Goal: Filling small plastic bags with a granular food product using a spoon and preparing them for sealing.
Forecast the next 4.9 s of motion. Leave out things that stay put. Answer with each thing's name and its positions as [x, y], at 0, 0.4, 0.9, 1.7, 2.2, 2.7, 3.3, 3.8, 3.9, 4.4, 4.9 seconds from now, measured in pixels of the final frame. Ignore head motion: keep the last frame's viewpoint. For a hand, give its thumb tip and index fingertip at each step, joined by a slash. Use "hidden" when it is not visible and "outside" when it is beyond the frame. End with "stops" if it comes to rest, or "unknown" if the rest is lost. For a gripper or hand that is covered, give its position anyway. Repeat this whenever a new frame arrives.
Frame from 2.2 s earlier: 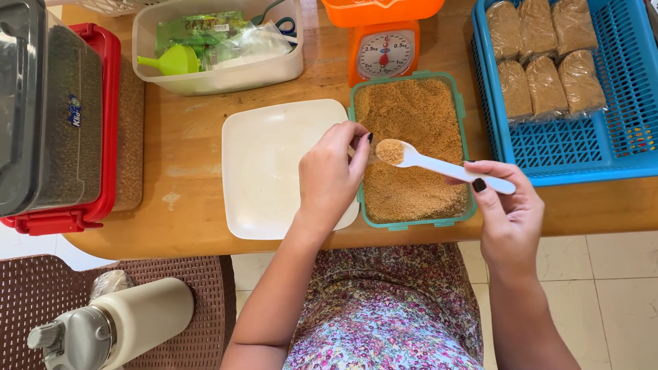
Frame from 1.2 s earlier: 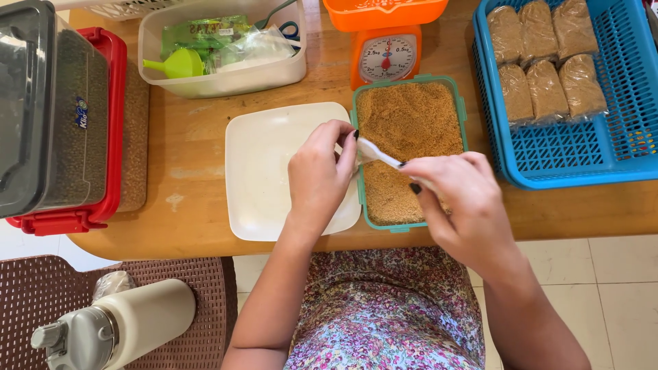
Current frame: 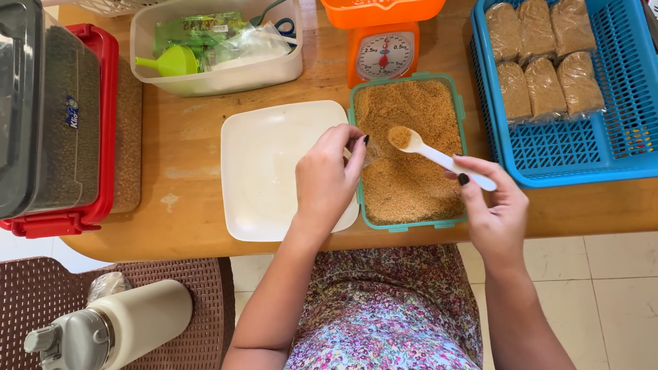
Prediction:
white plastic spoon: [439, 158] [447, 172] [416, 171] [447, 163] [424, 149] [447, 159] [427, 175] [384, 171] [387, 166] [425, 183] [400, 164]
right hand: [461, 177]/[452, 160] [480, 187]/[470, 175] [437, 184]/[429, 172] [468, 184]/[461, 170] [436, 168]/[433, 149] [474, 176]/[467, 162] [454, 188]/[446, 174] [412, 189]/[392, 181] [417, 189]/[392, 182] [449, 202]/[438, 188] [409, 186]/[408, 166]

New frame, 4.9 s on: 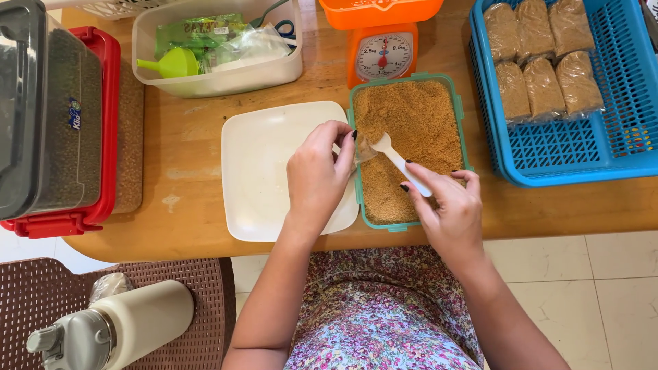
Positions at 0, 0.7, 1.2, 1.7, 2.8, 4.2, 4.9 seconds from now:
white plastic spoon: [399, 162] [440, 174] [403, 172] [432, 151] [444, 160] [449, 160] [439, 166]
small clear plastic bag of brown sugar: [361, 151] [365, 156] [360, 157] [342, 156] outside outside [388, 155]
left hand: [348, 136]/[351, 136] [361, 143]/[362, 144] [365, 144]/[366, 142] [330, 130]/[331, 130] outside outside [338, 176]/[369, 129]
right hand: [409, 184]/[407, 165] [473, 193]/[467, 179] [422, 185]/[412, 168] [458, 177]/[447, 165] [455, 188]/[452, 172] [461, 175]/[470, 134] [368, 231]/[359, 208]

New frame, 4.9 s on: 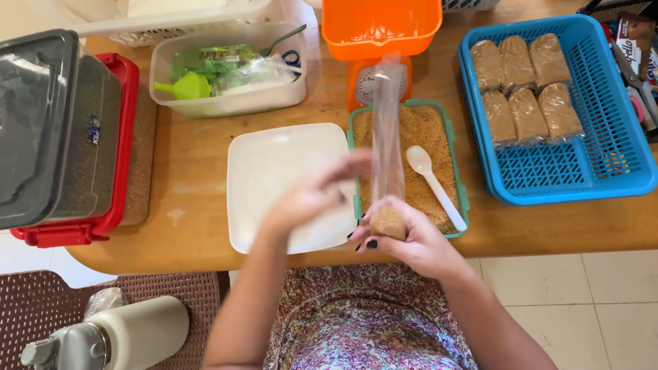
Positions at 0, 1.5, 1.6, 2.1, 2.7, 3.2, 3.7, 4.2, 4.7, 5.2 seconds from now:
small clear plastic bag of brown sugar: [388, 175] [385, 177] [386, 177] [375, 169] [373, 169] [362, 170] [377, 181] [379, 181] [368, 177] [372, 182]
left hand: [341, 192]/[370, 151] [386, 165]/[412, 169] [386, 164]/[410, 171] [377, 162]/[389, 183] [371, 165]/[384, 186] [356, 141]/[369, 161] [374, 153]/[384, 172] [379, 153]/[388, 172] [355, 143]/[368, 163] [367, 152]/[379, 169]
right hand: [368, 245]/[360, 224] [385, 228]/[373, 222] [382, 223]/[377, 236] [373, 219]/[385, 255] [373, 224]/[378, 257] [370, 227]/[360, 220] [372, 233]/[370, 242] [378, 214]/[374, 235] [385, 237]/[375, 231] [382, 241]/[377, 189]

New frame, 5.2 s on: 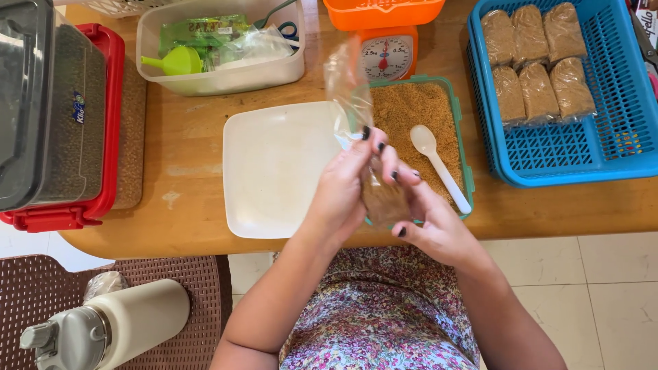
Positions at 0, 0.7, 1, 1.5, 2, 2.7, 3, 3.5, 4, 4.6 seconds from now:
small clear plastic bag of brown sugar: [373, 164] [374, 146] [370, 147] [422, 181] [413, 190] [371, 157] [383, 158] [370, 157] [375, 163] [361, 159]
left hand: [368, 132]/[380, 150] [379, 144]/[394, 164] [374, 148]/[388, 167] [414, 199]/[421, 216] [405, 192]/[412, 215] [360, 138]/[372, 150] [377, 150]/[387, 162] [362, 135]/[374, 146] [368, 140]/[379, 149] [345, 132]/[356, 140]
right hand: [384, 226]/[378, 172] [383, 204]/[383, 188] [382, 207]/[382, 189] [408, 195]/[374, 165] [461, 138]/[426, 165] [373, 203]/[373, 205] [380, 194]/[383, 209] [390, 201]/[378, 208] [406, 177]/[400, 213] [392, 206]/[389, 206]

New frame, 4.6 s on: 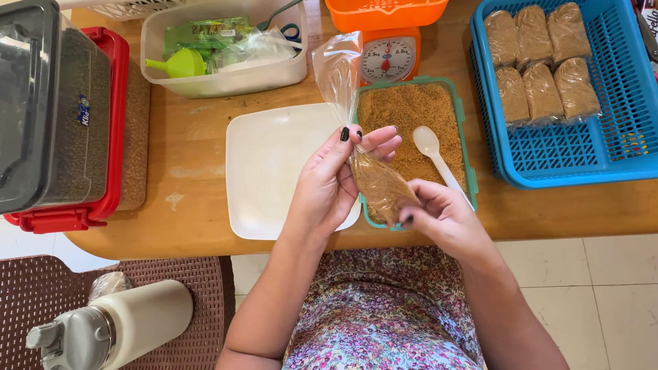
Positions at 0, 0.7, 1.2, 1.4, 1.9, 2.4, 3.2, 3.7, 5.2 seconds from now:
small clear plastic bag of brown sugar: [363, 160] [383, 158] [373, 146] [372, 146] [374, 147] [375, 146] [347, 146] [373, 215] [365, 183]
left hand: [347, 134]/[358, 142] [374, 146]/[387, 152] [366, 158]/[383, 169] [367, 159]/[383, 172] [371, 159]/[386, 173] [371, 158]/[387, 172] [341, 164]/[357, 177] [370, 217]/[353, 217] [347, 174]/[378, 172]
right hand: [394, 207]/[391, 208] [398, 200]/[382, 168] [381, 202]/[382, 179] [384, 202]/[384, 175] [384, 203]/[385, 173] [384, 204]/[387, 172] [367, 225]/[373, 163] [378, 223]/[382, 212] [398, 158]/[390, 181]

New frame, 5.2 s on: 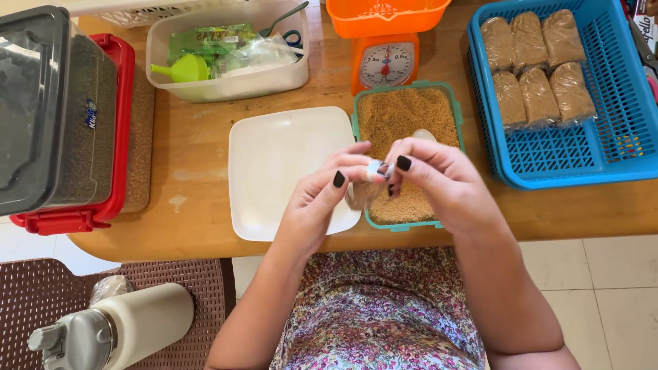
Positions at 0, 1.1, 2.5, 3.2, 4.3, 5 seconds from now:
small clear plastic bag of brown sugar: [368, 183] [396, 145] [414, 164] [394, 190] [392, 154] [380, 168]
left hand: [350, 173]/[380, 172] [389, 164]/[401, 144] [408, 162]/[426, 146] [389, 120]/[392, 113] [386, 178]/[391, 166] [391, 174]/[385, 168]
right hand: [400, 158]/[392, 181] [410, 142]/[412, 143] [419, 156]/[414, 148] [390, 163]/[379, 173] [398, 182]/[392, 159] [379, 206]/[380, 191]

